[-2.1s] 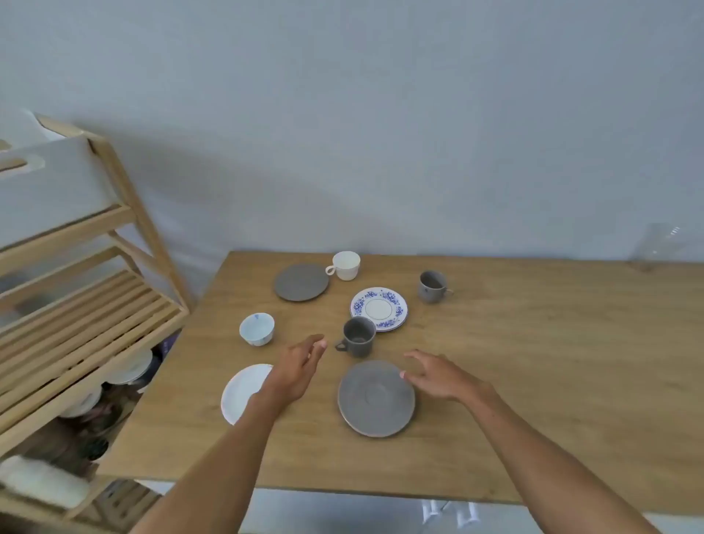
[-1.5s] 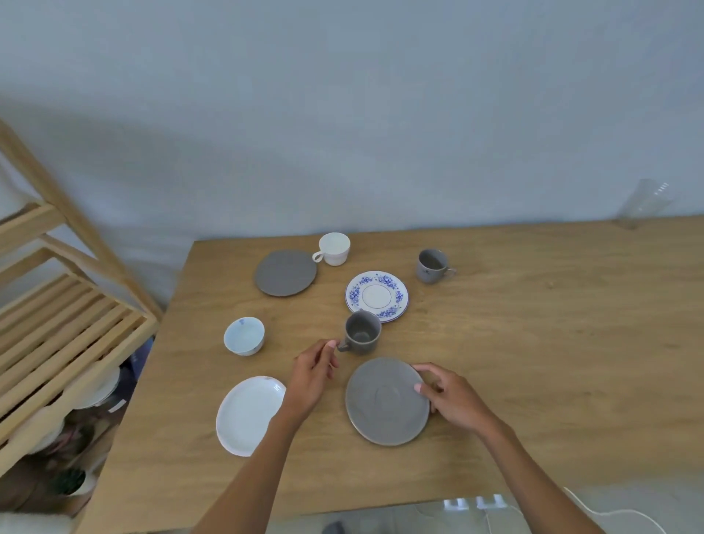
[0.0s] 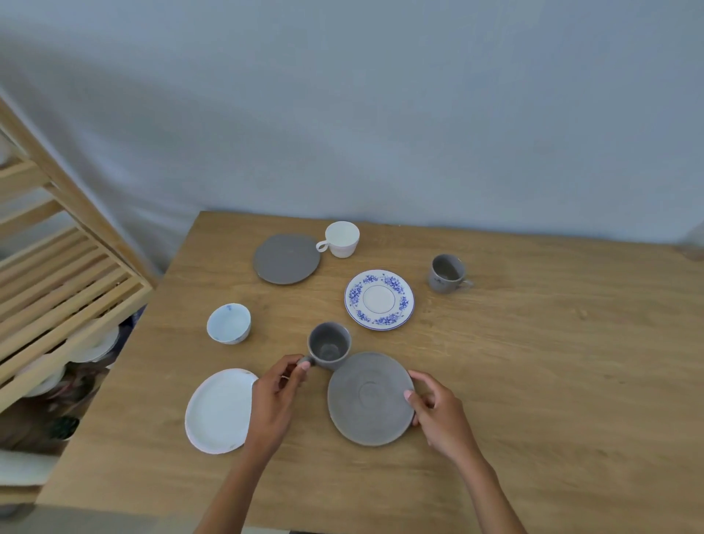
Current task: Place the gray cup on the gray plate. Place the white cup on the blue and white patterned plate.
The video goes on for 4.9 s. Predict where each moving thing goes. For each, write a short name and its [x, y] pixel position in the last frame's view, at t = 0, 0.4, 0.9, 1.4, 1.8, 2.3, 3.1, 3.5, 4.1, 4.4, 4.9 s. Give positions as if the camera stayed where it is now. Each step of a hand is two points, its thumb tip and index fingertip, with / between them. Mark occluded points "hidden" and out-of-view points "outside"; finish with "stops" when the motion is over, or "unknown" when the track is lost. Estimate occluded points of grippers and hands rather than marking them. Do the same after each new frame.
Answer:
large gray cup: [329, 345] [353, 366] [360, 372] stops
large gray plate: [371, 399] [357, 391] stops
handleless bluish-white cup: [229, 324] [229, 324] [229, 324] [229, 324] [229, 324] [229, 324] [229, 324] [230, 325] [243, 306] [308, 295] [350, 302]
blue and white patterned plate: [380, 299] [380, 299] [380, 299] [380, 299] [380, 299] [380, 299] [362, 300] [343, 304] [326, 306] [332, 308] [351, 308]
left hand: [305, 362]/[313, 362] [326, 380]/[334, 383] [335, 387]/[343, 388] [329, 387]/[333, 380] [300, 367]/[313, 362] [316, 320]/[324, 315] [225, 356]/[208, 338] [250, 337]/[209, 318] [259, 319]/[222, 298] [321, 308]/[292, 283] [361, 317]/[340, 285]
right hand: [408, 391]/[404, 374] [390, 379]/[387, 365] [391, 376]/[390, 362] [398, 377]/[393, 366] [416, 381]/[405, 372] [414, 361]/[410, 346] [386, 311]/[393, 290] [368, 311]/[374, 290] [351, 310]/[356, 288] [358, 310]/[359, 288] [377, 311]/[379, 290]

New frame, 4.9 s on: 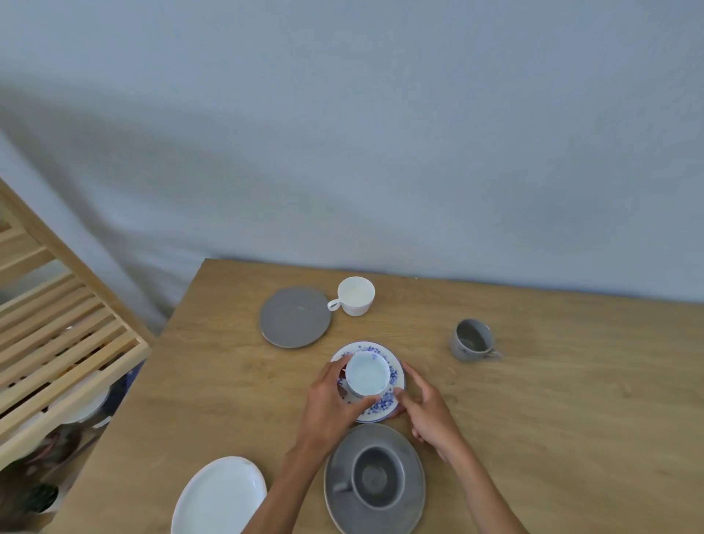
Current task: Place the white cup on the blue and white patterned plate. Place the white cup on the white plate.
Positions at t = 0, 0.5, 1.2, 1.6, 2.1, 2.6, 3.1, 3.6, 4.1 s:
plain white plate: [219, 501] [219, 501] [219, 501] [219, 501] [237, 487] [274, 419] [288, 402] stops
white cup with handle: [355, 295] [355, 295] [355, 295] [355, 295] [355, 295] [355, 295] [355, 295] [354, 297] [326, 331]
left hand: [380, 398]/[356, 357] [379, 392]/[352, 348] [257, 407]/[243, 383] [172, 501]/[155, 483] [197, 496]/[199, 489] [242, 423]/[243, 419] [257, 403]/[258, 395] stops
right hand: [396, 387]/[398, 360] [397, 387]/[400, 358] [397, 385]/[399, 358] [396, 386]/[400, 359] [393, 389]/[398, 361] [410, 363]/[412, 346] [354, 309]/[381, 276] [343, 309]/[360, 281] [315, 354]/[334, 309]

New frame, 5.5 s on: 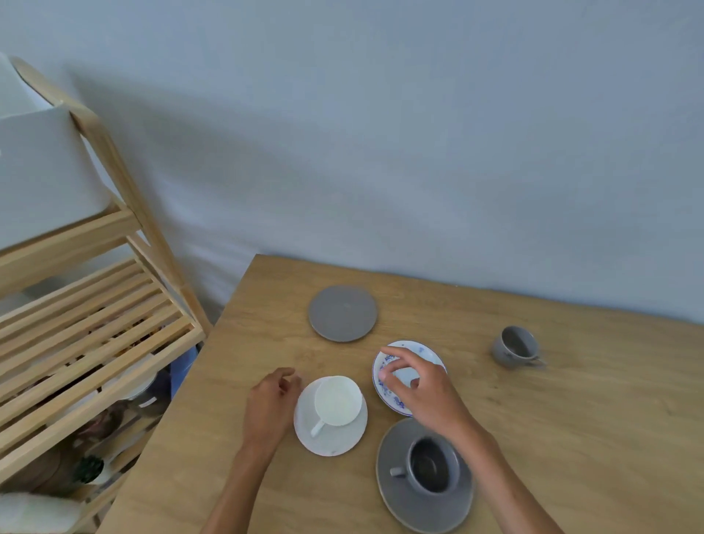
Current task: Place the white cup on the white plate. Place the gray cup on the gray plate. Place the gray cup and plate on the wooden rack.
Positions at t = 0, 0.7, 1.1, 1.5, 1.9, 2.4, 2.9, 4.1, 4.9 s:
small gray plate: [342, 313] [344, 310] [356, 313] [365, 313] [367, 314] [365, 318] [365, 317] [330, 315] [104, 467]
small gray cup: [515, 347] [515, 347] [517, 346] [512, 331] [400, 286] [365, 302] [367, 301] [325, 296] [90, 449]
left hand: [295, 377]/[298, 372] [328, 328]/[314, 312] [337, 328]/[324, 307] [344, 326]/[329, 303] [345, 325]/[331, 305] [343, 328]/[329, 307] [334, 321]/[326, 308] [291, 323]/[298, 303] [36, 506]/[43, 473]
right hand: [381, 373]/[379, 350] [543, 364]/[546, 356] [538, 363]/[538, 357] [531, 350]/[528, 344] [422, 297]/[418, 292] [385, 305]/[382, 300] [407, 294]/[400, 293] [368, 305]/[365, 283] [161, 437]/[160, 396]

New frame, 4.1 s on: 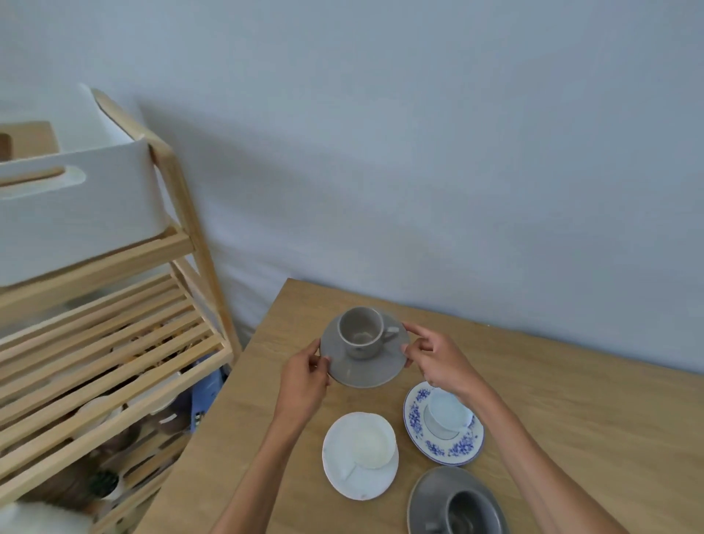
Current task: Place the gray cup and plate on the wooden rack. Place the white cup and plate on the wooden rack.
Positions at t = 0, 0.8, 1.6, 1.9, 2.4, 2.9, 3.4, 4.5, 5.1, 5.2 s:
small gray plate: [364, 350] [139, 492] [42, 442] [50, 428] [30, 396] [9, 375] stops
small gray cup: [361, 331] [131, 471] [29, 427] [38, 415] [16, 381] outside stops
left hand: [324, 356]/[332, 335] outside/[75, 499] outside outside outside outside outside [272, 466]/[277, 444] [326, 464]/[331, 437] [322, 465]/[328, 431]
right hand: [404, 344]/[401, 320] [190, 469]/[192, 424] [75, 421]/[83, 388] [84, 408]/[85, 380] [63, 376]/[62, 354] [48, 353]/[45, 335] [75, 361]/[72, 346] [372, 529]/[357, 499] [374, 481]/[389, 445] [370, 483]/[385, 446]

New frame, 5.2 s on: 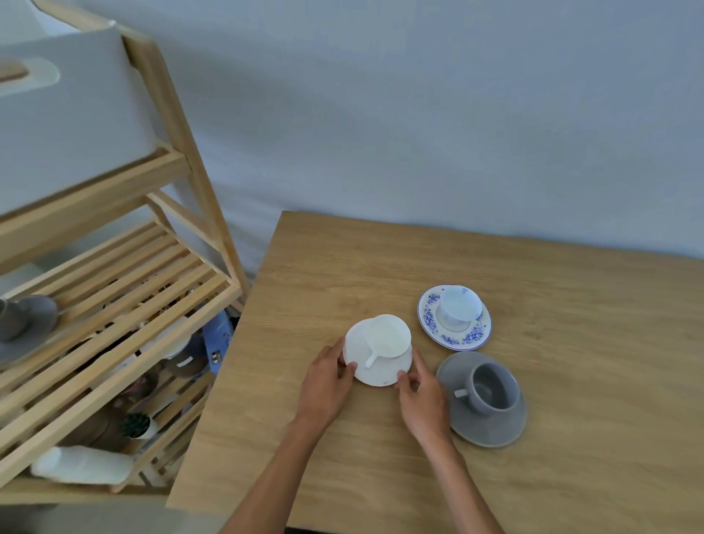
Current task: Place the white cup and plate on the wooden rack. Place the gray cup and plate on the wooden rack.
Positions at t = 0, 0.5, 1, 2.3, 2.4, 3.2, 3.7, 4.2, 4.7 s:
plain white plate: [377, 353] [332, 355] [235, 342] [126, 300] [124, 297] [118, 267] stops
white cup with handle: [387, 337] [340, 337] [234, 322] [106, 294] [103, 289] [101, 258] stops
left hand: [354, 364]/[354, 336] [308, 369]/[306, 342] [214, 365]/[195, 335] [109, 319]/[111, 316] [106, 314]/[106, 311] [100, 279]/[95, 285] [94, 293]/[103, 299] [133, 312]/[134, 308] [258, 336]/[250, 322]
right hand: [399, 372]/[408, 342] [358, 369]/[364, 336] [268, 346]/[272, 313] [152, 296]/[149, 281] [149, 293]/[148, 278] [143, 261]/[137, 250] [154, 266]/[149, 262] [173, 282]/[165, 273] [297, 322]/[288, 305]

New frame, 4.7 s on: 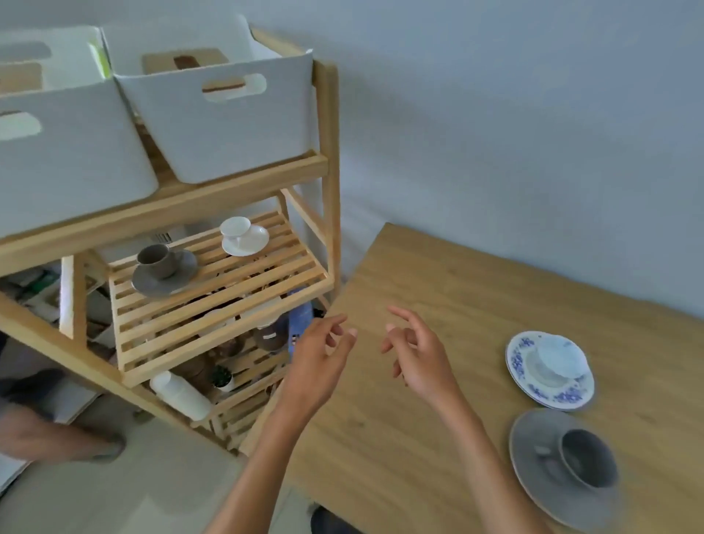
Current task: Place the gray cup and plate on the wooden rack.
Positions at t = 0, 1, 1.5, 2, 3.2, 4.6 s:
large gray cup: [584, 459] [584, 459] [589, 464] [583, 468] [235, 356] [155, 307]
large gray plate: [564, 470] [564, 470] [572, 477] [570, 481] [245, 370] [163, 319]
left hand: [353, 327]/[348, 313] [519, 456]/[501, 424] [541, 473]/[512, 426] [533, 486]/[507, 438] [220, 389]/[197, 361] [153, 340]/[133, 330]
right hand: [390, 326]/[385, 308] [647, 504]/[645, 472] [620, 503]/[624, 458] [606, 505]/[614, 458] [281, 375]/[291, 333] [200, 321]/[202, 292]

